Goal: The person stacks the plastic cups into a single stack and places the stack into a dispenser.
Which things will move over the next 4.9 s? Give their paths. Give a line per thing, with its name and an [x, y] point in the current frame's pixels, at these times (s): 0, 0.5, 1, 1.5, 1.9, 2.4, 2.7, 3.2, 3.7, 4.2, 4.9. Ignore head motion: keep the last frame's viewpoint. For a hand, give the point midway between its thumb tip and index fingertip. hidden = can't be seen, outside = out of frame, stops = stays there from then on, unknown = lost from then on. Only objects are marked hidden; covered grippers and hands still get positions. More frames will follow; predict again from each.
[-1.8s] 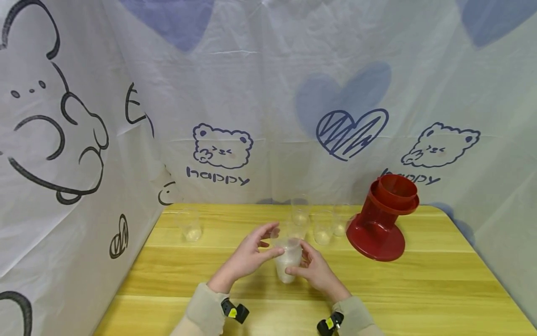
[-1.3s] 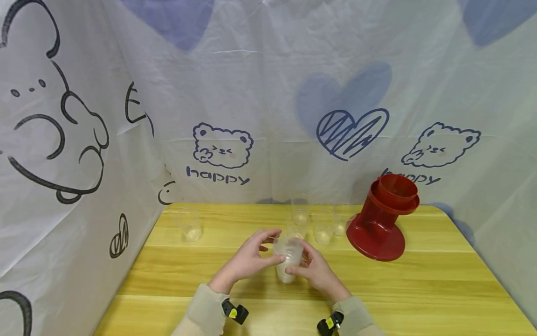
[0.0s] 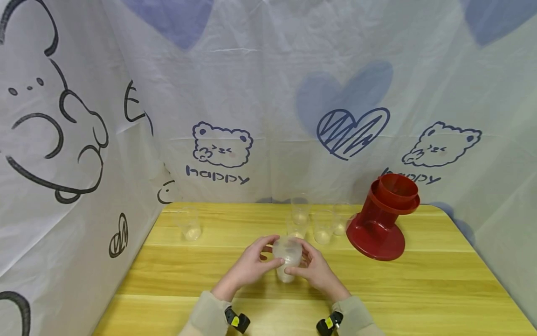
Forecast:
left hand: [279, 243] [274, 242] [233, 225] [195, 216] [187, 214] [186, 214] [187, 213] [187, 213] [188, 213] [188, 214] [193, 214]

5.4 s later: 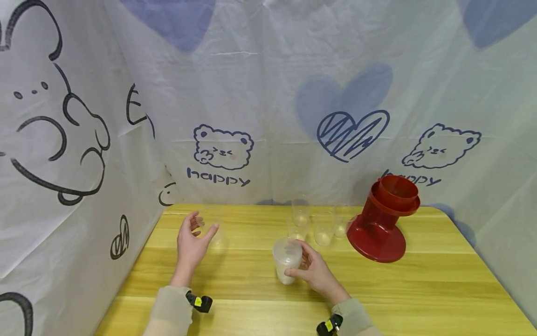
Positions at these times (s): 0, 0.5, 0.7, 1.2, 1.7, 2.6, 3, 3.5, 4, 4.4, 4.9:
clear plastic cup: [212, 231] [232, 229] [241, 228] [260, 226] [279, 232] [285, 240] [290, 246] [289, 250] [288, 252] [288, 253] hidden
left hand: [210, 215] [230, 217] [239, 219] [254, 219] [272, 226] [278, 232] [279, 236] [280, 241] [278, 245] stops

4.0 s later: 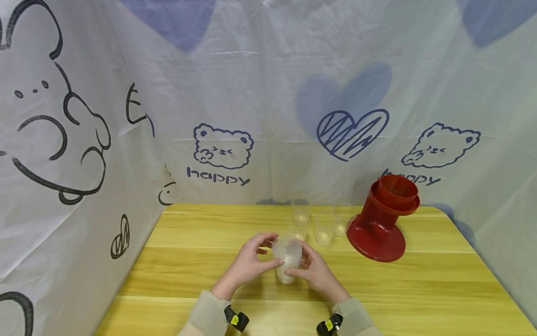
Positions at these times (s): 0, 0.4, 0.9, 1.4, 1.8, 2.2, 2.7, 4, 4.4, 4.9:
stack of clear plastic cups: [287, 261] [287, 260] [287, 260] [284, 260] [280, 260] [275, 261] [271, 262] [267, 261] stops
left hand: [278, 244] [279, 245] [279, 246] [277, 247] [275, 247] [274, 248] [270, 249] [265, 249] [265, 249] unknown
right hand: [284, 248] [284, 248] [284, 249] [285, 249] [284, 250] [283, 249] [296, 238] [300, 234] [300, 236] [299, 240]

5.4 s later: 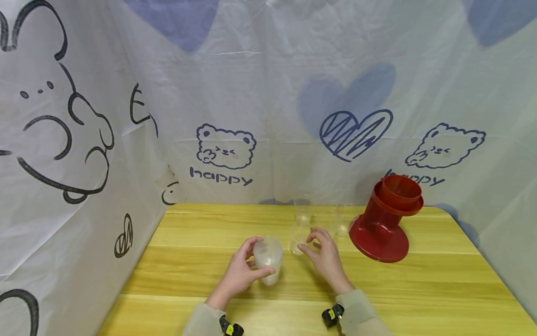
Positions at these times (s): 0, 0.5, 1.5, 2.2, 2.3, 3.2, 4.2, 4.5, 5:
clear plastic cup: [303, 240] [306, 244] [308, 242] [302, 229] [299, 227] [279, 227] [271, 245] [271, 249] [270, 252]
right hand: [300, 240] [302, 234] [304, 227] [300, 219] [298, 217] [283, 218] [273, 236] [273, 239] [272, 241]

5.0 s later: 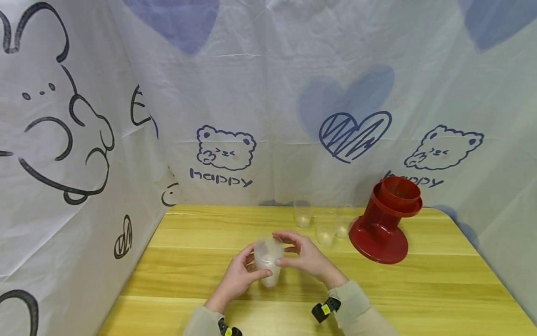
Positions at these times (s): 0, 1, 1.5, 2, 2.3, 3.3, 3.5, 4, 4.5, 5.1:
clear plastic cup: [326, 231] [326, 231] [326, 231] [326, 231] [326, 231] [326, 231] [326, 232] [325, 232] [320, 236] [315, 239]
right hand: [272, 242] [272, 245] [278, 242] [304, 233] [319, 227] [323, 228] [323, 226] [322, 229] [320, 231] [313, 224]

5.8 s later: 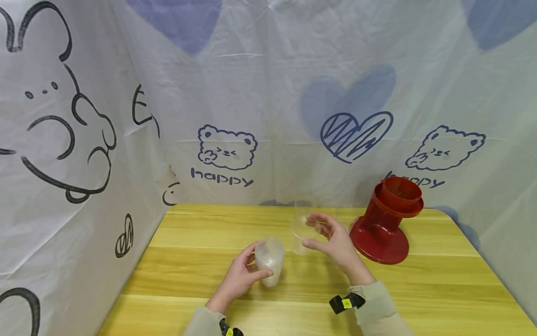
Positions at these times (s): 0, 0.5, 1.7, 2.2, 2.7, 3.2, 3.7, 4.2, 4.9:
clear plastic cup: [305, 232] [297, 227] [275, 238] [273, 243] [271, 247] [270, 251] stops
right hand: [303, 224] [298, 218] [276, 231] [274, 235] [271, 238] stops

